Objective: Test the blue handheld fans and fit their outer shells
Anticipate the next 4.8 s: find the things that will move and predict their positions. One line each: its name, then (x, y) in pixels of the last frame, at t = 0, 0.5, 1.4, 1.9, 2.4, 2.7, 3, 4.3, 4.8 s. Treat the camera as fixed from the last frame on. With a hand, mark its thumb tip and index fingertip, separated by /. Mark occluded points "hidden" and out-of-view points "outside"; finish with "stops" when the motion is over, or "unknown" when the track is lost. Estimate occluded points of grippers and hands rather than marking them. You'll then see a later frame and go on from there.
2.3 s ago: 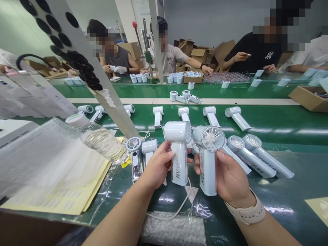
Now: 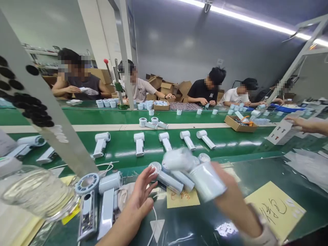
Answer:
light blue handheld fan: (179, 161) (254, 152) outside hidden hidden hidden hidden hidden hidden
light blue handheld fan: (208, 181) (184, 183) (139, 186) (137, 181) (143, 185) (141, 183) (141, 184) (163, 203) outside
bunch of three blue fans: (195, 177) (195, 177) (196, 171) (271, 157) (272, 156) (270, 156) (270, 156) hidden hidden
pair of blue fans: (172, 178) (172, 178) (172, 178) (172, 178) (172, 178) (167, 175) (180, 172) hidden hidden
pair of blue fans: (197, 139) (197, 139) (197, 139) (197, 139) (197, 139) (197, 139) (197, 139) (213, 139) (152, 175)
left hand: (147, 189)/(149, 167) (151, 182)/(153, 177) (147, 176)/(148, 180) (146, 179)/(142, 176) (144, 176)/(146, 178) (141, 172)/(150, 177) (142, 171)/(150, 176) (156, 222)/(158, 218) outside
right hand: (202, 174)/(200, 168) (236, 157)/(245, 159) (196, 185)/(199, 167) (272, 167)/(277, 168) (266, 154)/(268, 151) (167, 197)/(173, 168) (190, 182)/(191, 160) (208, 146)/(214, 147) (145, 198)/(152, 186)

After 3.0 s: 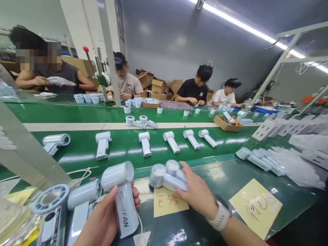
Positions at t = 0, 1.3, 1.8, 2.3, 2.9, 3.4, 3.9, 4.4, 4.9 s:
light blue handheld fan: (123, 197) (149, 221) outside outside (97, 223) (101, 226) (121, 207) (138, 218) (125, 236)
pair of blue fans: (199, 139) (203, 140) (138, 182) (120, 206) stops
pair of blue fans: (158, 143) (158, 143) (158, 143) (168, 145) (165, 152) (167, 194) stops
left hand: (125, 181)/(136, 185) outside/(142, 239) outside unknown
right hand: (180, 187)/(182, 163) (199, 147)/(205, 148) (130, 210)/(139, 194) (176, 154)/(176, 153) (164, 160)/(168, 159) (159, 211)/(165, 202) outside/(123, 219) outside/(123, 243) outside

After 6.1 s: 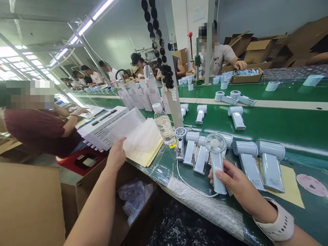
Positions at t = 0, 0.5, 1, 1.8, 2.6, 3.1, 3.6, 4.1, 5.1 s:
light blue handheld fan: (217, 161) (232, 153) (206, 153) (217, 163) (209, 182) (204, 194) (120, 176) hidden hidden
pair of blue fans: (219, 115) (219, 115) (219, 115) (219, 115) (219, 115) (219, 115) (219, 115) (219, 115) (233, 110)
translucent white bag: (141, 140) (142, 136) (159, 131) (198, 121) (204, 191) (200, 189) (121, 176) hidden hidden
left hand: (125, 149)/(129, 140) (134, 133)/(132, 135) unknown
right hand: (214, 168)/(211, 170) (223, 160)/(226, 158) (213, 167)/(211, 152) (222, 160)/(219, 172) (228, 180)/(209, 161) (272, 179)/(237, 156) (227, 165)/(221, 161) (222, 164)/(217, 163) (229, 117)/(234, 119)

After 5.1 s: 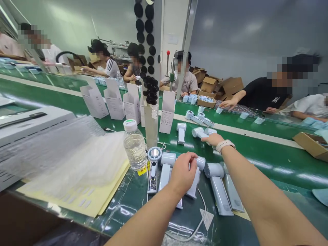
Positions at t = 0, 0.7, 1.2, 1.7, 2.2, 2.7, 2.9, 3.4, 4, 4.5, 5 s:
pair of blue fans: (205, 134) (194, 157) (190, 154) (198, 159) (195, 159) (197, 160) (200, 160) (200, 160) (209, 177) (250, 236) (215, 194)
white charging cable: (200, 222) (195, 229) (212, 233) (211, 239) (210, 233) (213, 237) (214, 235) (214, 234) outside outside outside
left hand: (194, 161)/(199, 159) (195, 154)/(198, 154) (176, 146)/(187, 154) (187, 155)/(194, 162) (177, 150)/(190, 161) (183, 157)/(193, 163) (186, 159)/(196, 165) (183, 157)/(196, 163) (197, 175)/(209, 182) outside (185, 172)/(212, 194)
right hand: (201, 139)/(204, 141) (201, 183)/(197, 177) (208, 189)/(204, 186) (203, 184)/(197, 199) (202, 185)/(201, 202) (207, 182)/(202, 196) (207, 181)/(206, 199) (206, 182)/(204, 200) (214, 180)/(209, 167) (181, 181)/(178, 180) (225, 162)/(223, 165)

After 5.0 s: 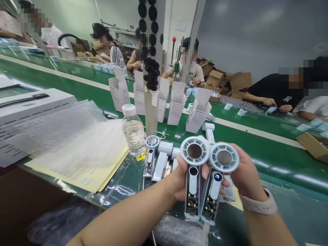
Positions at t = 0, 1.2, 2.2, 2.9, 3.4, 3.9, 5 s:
pair of blue fans: (205, 178) (216, 184) (210, 189) (218, 184) (202, 168) (199, 160) (213, 176)
light blue handheld fan: (209, 131) (209, 131) (209, 131) (209, 131) (209, 131) (242, 150) (260, 184)
white charging cable: (206, 236) (210, 234) (192, 237) (202, 238) (208, 231) (209, 221) (215, 239)
pale wiping cloth: hidden (250, 171) (229, 178) (244, 161) hidden hidden (226, 169)
left hand: (178, 158)/(204, 180) (207, 160)/(215, 190) (230, 186)/(225, 186) (213, 170)/(214, 193) (178, 148)/(198, 173) (179, 141)/(197, 161) (203, 167)/(209, 183)
right hand: (220, 152)/(218, 155) (258, 159)/(226, 152) (215, 172)/(208, 161) (239, 154)/(238, 157) (212, 143)/(209, 135) (240, 162)/(236, 164) (226, 156)/(216, 142)

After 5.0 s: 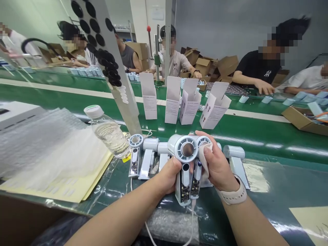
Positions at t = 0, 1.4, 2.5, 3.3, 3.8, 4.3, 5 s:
pair of blue fans: (190, 167) (162, 140) (189, 142) (193, 147) (191, 149) (192, 150) (195, 152)
white charging cable: (192, 229) (185, 210) (184, 202) stops
pale wiping cloth: (205, 157) (220, 151) stops
left hand: (174, 161)/(189, 175) (141, 135)/(165, 138) (186, 154)/(182, 140) (187, 154)/(186, 143) (185, 149)/(182, 141) (188, 151)/(185, 146) (179, 144)/(178, 144)
right hand: (201, 144)/(196, 132) (176, 162)/(174, 177) (197, 148)/(195, 145) (200, 158)/(198, 155) (202, 155)/(197, 158) (200, 153)/(197, 154) (213, 144)/(198, 148)

